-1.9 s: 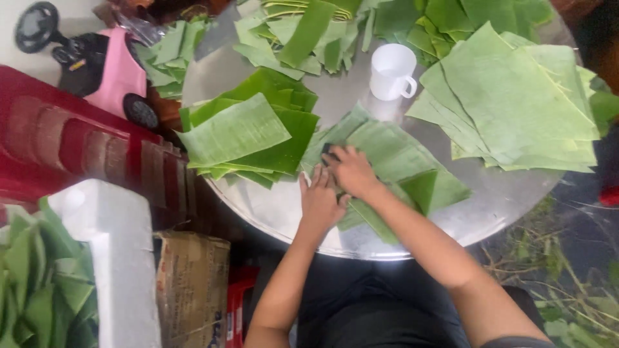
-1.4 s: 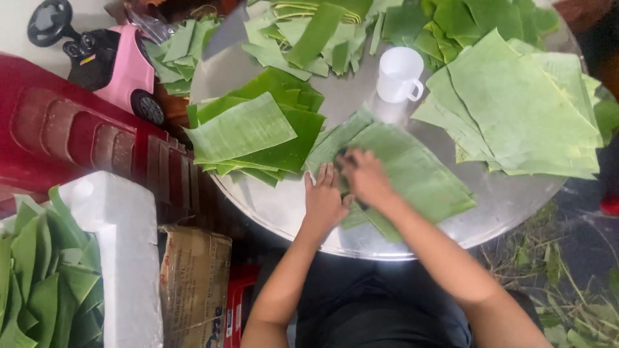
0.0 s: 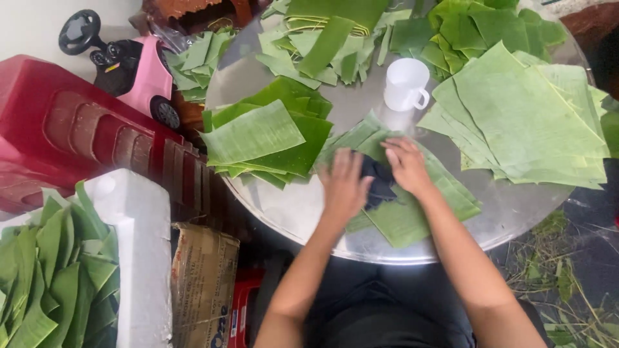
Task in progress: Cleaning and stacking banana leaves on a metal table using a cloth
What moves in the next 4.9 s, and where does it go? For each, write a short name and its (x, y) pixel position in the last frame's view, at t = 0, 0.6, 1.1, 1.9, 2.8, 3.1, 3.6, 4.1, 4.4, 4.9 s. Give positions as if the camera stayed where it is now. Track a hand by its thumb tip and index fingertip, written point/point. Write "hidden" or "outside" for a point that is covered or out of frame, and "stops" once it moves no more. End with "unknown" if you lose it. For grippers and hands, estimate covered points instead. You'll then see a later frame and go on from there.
dark blue cloth: (375, 180) (350, 180) (343, 183) (379, 193) (440, 191) (374, 206) (464, 186) (550, 226) (562, 230) (343, 173)
wide banana leaf piece: (411, 191) (411, 191) (411, 191) (411, 191) (411, 191) (411, 191) (411, 191) (404, 192) (423, 197) (385, 200)
left hand: (372, 178)/(360, 152) (361, 186)/(356, 171) (337, 177)/(335, 167) (347, 200)/(354, 195) (371, 216)/(353, 185) (363, 216)/(352, 186) (372, 220)/(366, 192) (399, 230)/(408, 241) (352, 145)/(361, 146) (327, 175)/(330, 179)
right hand: (387, 149)/(379, 144) (386, 160)/(382, 149) (378, 163)/(366, 151) (368, 208)/(360, 192) (436, 205)/(434, 185) (378, 224)/(369, 204) (462, 198)/(464, 182) (578, 222)/(564, 200) (587, 227)/(574, 214) (345, 185)/(336, 172)

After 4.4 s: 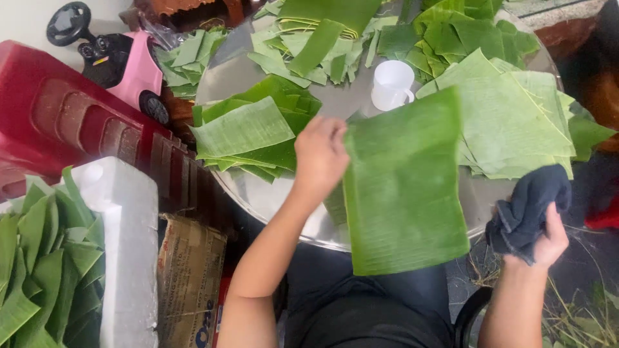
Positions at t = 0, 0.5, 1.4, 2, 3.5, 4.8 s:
dark blue cloth: (529, 213) (329, 164) (348, 201) (347, 177) (448, 185) (345, 178)
wide banana leaf piece: (404, 184) (370, 191) (370, 190) (374, 192) (257, 130) (258, 133)
left hand: (338, 131)/(347, 133) (315, 168)/(317, 171) (314, 166)/(317, 166) (330, 173)/(320, 159) (207, 136)/(192, 136) (325, 202)/(327, 184)
right hand: (551, 208)/(540, 197) (331, 176)/(323, 163) (343, 215)/(333, 210) (343, 193)/(339, 179) (446, 199)/(447, 183) (341, 191)/(331, 182)

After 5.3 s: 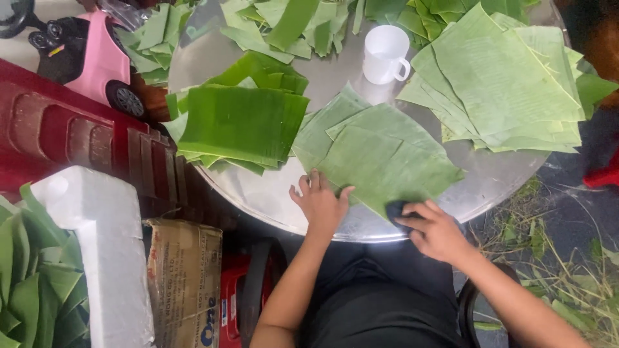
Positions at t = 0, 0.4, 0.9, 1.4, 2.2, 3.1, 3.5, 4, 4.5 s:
dark blue cloth: (400, 213) (334, 165) (336, 163) (389, 147) (395, 173) (496, 189) (496, 193) (506, 188) (319, 166)
narrow banana leaf piece: (382, 172) (382, 172) (382, 172) (382, 172) (382, 172) (393, 187) (404, 188) (371, 197) (360, 183)
left hand: (350, 186)/(323, 175) (337, 185)/(324, 174) (345, 195)/(320, 169) (345, 195)/(321, 172) (344, 194)/(320, 173) (393, 257)/(381, 234) (385, 240)/(386, 256) (310, 169)/(310, 168) (302, 177)/(303, 176)
right hand: (413, 230)/(398, 223) (332, 178)/(320, 166) (336, 183)/(337, 183) (388, 163)/(381, 148) (396, 191)/(391, 176) (497, 194)/(500, 181) (497, 195)/(500, 180) (506, 189)/(512, 172) (317, 180)/(310, 170)

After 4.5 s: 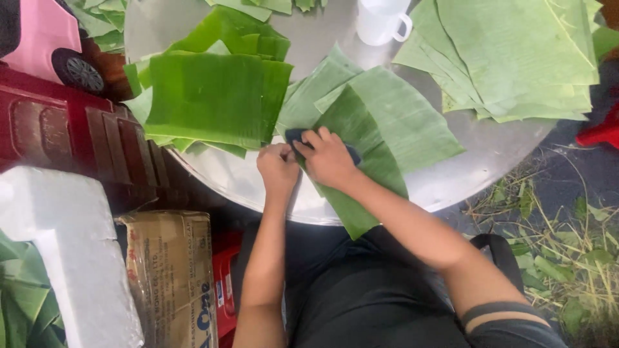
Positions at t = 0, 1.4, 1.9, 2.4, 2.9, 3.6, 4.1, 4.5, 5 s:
dark blue cloth: (309, 142) (306, 149) (404, 128) (370, 127) (347, 142) (321, 123) (359, 118) (388, 113) (425, 108)
narrow banana leaf piece: (356, 162) (340, 148) (309, 127) (221, 89) stops
left hand: (290, 154)/(291, 153) (274, 147)/(276, 151) (229, 129)/(236, 132) (295, 143)/(298, 133) (315, 159)/(316, 137) (337, 162)/(314, 136) (359, 148)/(324, 117) (359, 154)/(335, 133) (351, 171)/(328, 155)
right hand: (308, 157)/(299, 147) (308, 165)/(298, 148) (399, 146)/(400, 125) (371, 150)/(364, 131) (344, 157)/(333, 147) (320, 144)/(317, 127) unknown

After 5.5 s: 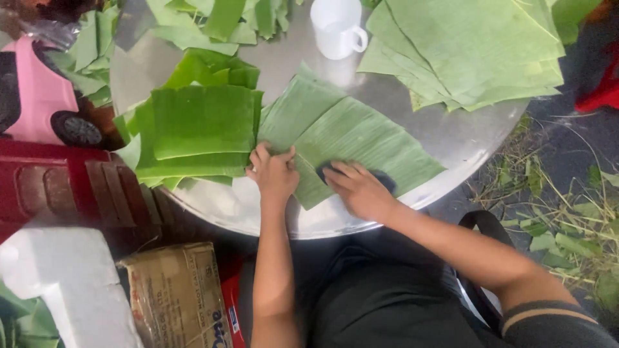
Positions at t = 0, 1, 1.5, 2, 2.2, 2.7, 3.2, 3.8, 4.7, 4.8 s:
dark blue cloth: (348, 175) (332, 160) (452, 158) (454, 164) (386, 154) (273, 136) (330, 110) (392, 138) (279, 130) (288, 138)
ribbed square banana leaf piece: (368, 153) (368, 153) (354, 152) (333, 152) (316, 152) (313, 144) (313, 144) (335, 163) (179, 137) (179, 137)
left hand: (293, 164)/(296, 152) (313, 168)/(287, 147) (367, 208)/(364, 193) (264, 141)/(268, 140) (272, 142)/(265, 136) (275, 171)/(275, 162) (281, 168)/(274, 164) (290, 160)/(292, 152) (279, 156)/(259, 140) (281, 160)/(259, 142)
right hand: (338, 189)/(327, 181) (329, 179)/(316, 158) (460, 146)/(458, 124) (462, 154)/(458, 130) (377, 139)/(369, 121) (280, 159)/(270, 146) (333, 133)/(325, 114) (389, 160)/(387, 142) (292, 150)/(278, 129) (299, 161)/(288, 139)

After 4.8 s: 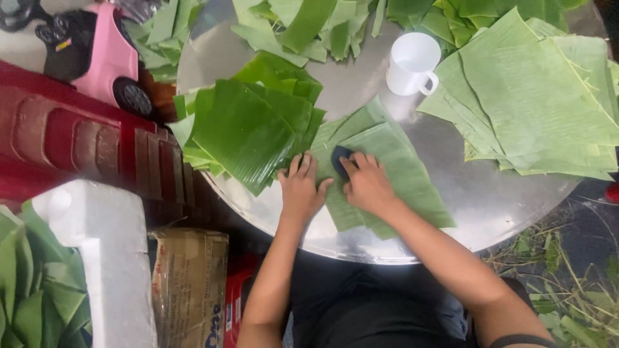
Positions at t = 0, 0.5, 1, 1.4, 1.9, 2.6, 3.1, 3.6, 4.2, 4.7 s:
dark blue cloth: (343, 160) (377, 124) (360, 147) (395, 217) (432, 183) (348, 149) (396, 128) (383, 127) (344, 153) (432, 194)
left hand: (333, 180)/(315, 158) (323, 176)/(317, 163) (319, 175)/(319, 163) (334, 177)/(319, 161) (338, 185)/(319, 163) (338, 186)/(326, 160) (336, 185)/(323, 162) (334, 185)/(324, 165) stops
right hand: (348, 185)/(342, 161) (377, 147)/(374, 127) (355, 157)/(358, 142) (404, 245)/(390, 221) (427, 207)/(427, 182) (354, 171)/(343, 157) (391, 146)/(384, 129) (384, 146)/(375, 132) (344, 172)/(334, 156) (424, 219)/(426, 193)

